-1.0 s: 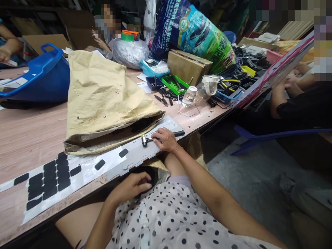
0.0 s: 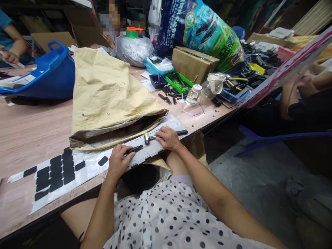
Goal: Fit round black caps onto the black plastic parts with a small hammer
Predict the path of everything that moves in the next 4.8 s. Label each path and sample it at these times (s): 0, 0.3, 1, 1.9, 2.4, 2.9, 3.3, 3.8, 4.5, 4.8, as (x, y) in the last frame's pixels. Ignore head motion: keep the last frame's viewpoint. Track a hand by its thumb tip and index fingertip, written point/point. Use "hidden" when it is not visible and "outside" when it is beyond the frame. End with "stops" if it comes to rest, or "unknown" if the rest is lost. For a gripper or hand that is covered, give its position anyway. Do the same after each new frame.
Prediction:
small hammer with black handle: (165, 136) (162, 139) (159, 152) (169, 134) (169, 133) (169, 134) (169, 135) (168, 134) (160, 144) (159, 148)
black plastic part: (133, 150) (135, 150) (134, 150) (133, 149) (143, 165) hidden hidden hidden hidden hidden
left hand: (133, 152)/(132, 149) (133, 152)/(133, 150) (134, 152)/(134, 150) (131, 148)/(132, 151) (139, 167)/(142, 164) (137, 179)/(135, 184) (143, 126)/(142, 127) (138, 141)/(137, 140) (136, 149)/(137, 146) (135, 149)/(137, 146)
right hand: (155, 138)/(154, 137) (154, 140)/(151, 139) (148, 150)/(139, 145) (159, 135)/(156, 133) (159, 135)/(156, 133) (159, 135)/(156, 133) (158, 136)/(156, 133) (158, 136)/(156, 133) (150, 141)/(146, 140) (149, 145)/(145, 144)

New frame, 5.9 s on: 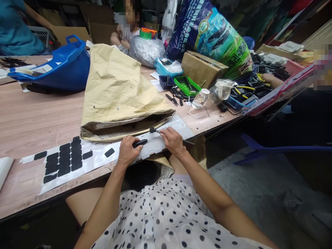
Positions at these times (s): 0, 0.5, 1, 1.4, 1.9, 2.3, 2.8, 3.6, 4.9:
small hammer with black handle: (171, 136) (171, 133) (171, 133) (171, 133) (171, 133) (172, 134) (161, 147) (163, 147) (168, 132)
black plastic part: hidden hidden hidden hidden (133, 137) (138, 146) (137, 146) (136, 146) hidden
left hand: (140, 145)/(140, 142) (142, 147)/(142, 146) (140, 176)/(141, 176) (137, 127)/(134, 127) (134, 138)/(134, 136) (138, 148)/(137, 145) (138, 148)/(139, 144) (138, 147)/(139, 144) (142, 181)/(143, 178)
right hand: (161, 133)/(158, 132) (161, 132)/(159, 131) (161, 132)/(159, 131) (160, 133)/(159, 131) (161, 133)/(159, 131) (162, 132)/(160, 132) (150, 144)/(143, 141) (153, 145)/(145, 142) (158, 132)/(155, 129)

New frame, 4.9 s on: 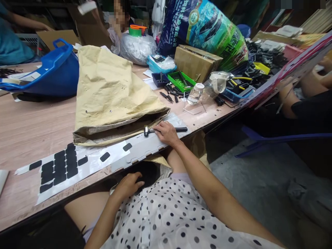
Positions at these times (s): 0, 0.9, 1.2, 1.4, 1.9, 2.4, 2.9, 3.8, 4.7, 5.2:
small hammer with black handle: (165, 130) (165, 130) (165, 130) (165, 129) (165, 130) (161, 137) (159, 144) (166, 132) stops
black plastic part: hidden hidden hidden hidden (132, 147) (133, 146) (133, 146) (134, 147) (150, 175) hidden
left hand: (142, 181)/(143, 179) (126, 107)/(123, 106) (130, 118)/(124, 117) (125, 125)/(120, 125) (136, 147)/(136, 142) (135, 147)/(135, 145) (136, 147)/(136, 146) (136, 149)/(136, 145) (147, 177)/(149, 175) (138, 136)/(136, 138)
right hand: (155, 131)/(151, 128) (155, 132)/(152, 130) (155, 131)/(153, 130) (155, 131)/(153, 130) (155, 131)/(153, 130) (151, 135)/(145, 133) (149, 143)/(138, 140) (154, 132)/(151, 130) stops

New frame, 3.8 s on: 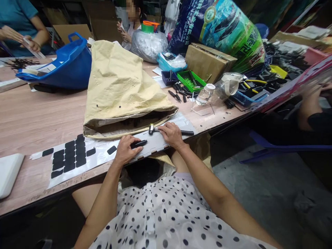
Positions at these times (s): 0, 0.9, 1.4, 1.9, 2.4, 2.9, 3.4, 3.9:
small hammer with black handle: (171, 131) (171, 131) (170, 131) (170, 131) (171, 131) (159, 143) (163, 142) (168, 129)
black plastic part: (139, 144) (153, 173) hidden hidden hidden hidden hidden hidden
black plastic part: hidden hidden hidden (133, 133) (139, 143) (137, 143) (137, 143) (140, 143)
left hand: (141, 146)/(141, 142) (150, 174)/(152, 172) (143, 133)/(142, 135) (136, 133)/(133, 133) (139, 144)/(139, 142) (139, 144)/(138, 146) (139, 144)/(140, 141) (140, 145)/(139, 141)
right hand: (160, 130)/(156, 128) (159, 130)/(156, 128) (159, 131)/(155, 128) (159, 131)/(156, 128) (160, 130)/(156, 128) (150, 142)/(140, 139) (154, 141)/(146, 139) (157, 129)/(153, 127)

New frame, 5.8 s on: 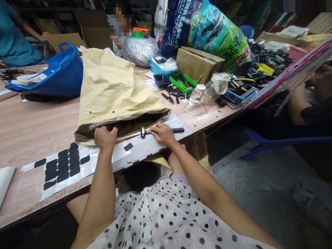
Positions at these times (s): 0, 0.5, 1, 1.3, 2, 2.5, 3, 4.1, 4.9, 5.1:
small hammer with black handle: (162, 131) (163, 131) (157, 144) (157, 147) (166, 133) stops
black plastic part: hidden (132, 148) (132, 147) (132, 147) (133, 148) (133, 149) (148, 175) hidden hidden hidden
left hand: (115, 129)/(113, 130) (134, 148)/(134, 146) (135, 148)/(135, 146) (135, 147)/(135, 147) (135, 150)/(134, 148) (134, 151)/(133, 149) (146, 175)/(147, 174) unknown
right hand: (152, 132)/(148, 131) (153, 132)/(149, 130) (147, 142)/(140, 138) (146, 145)/(137, 142) (155, 133)/(151, 132) stops

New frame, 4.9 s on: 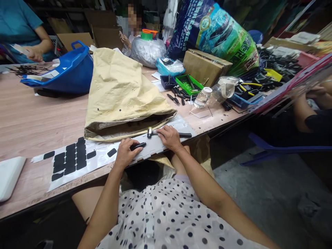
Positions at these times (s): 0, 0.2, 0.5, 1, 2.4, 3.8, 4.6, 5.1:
small hammer with black handle: (169, 134) (170, 134) (161, 143) (164, 142) (168, 133) (167, 133) (168, 132) (160, 145)
right hand: (159, 134)/(155, 132) (159, 134)/(154, 132) (150, 141)/(143, 138) (152, 141)/(145, 138) (159, 133)/(154, 131) (157, 133)/(153, 131) (159, 132)/(154, 131) (150, 143)/(143, 141)

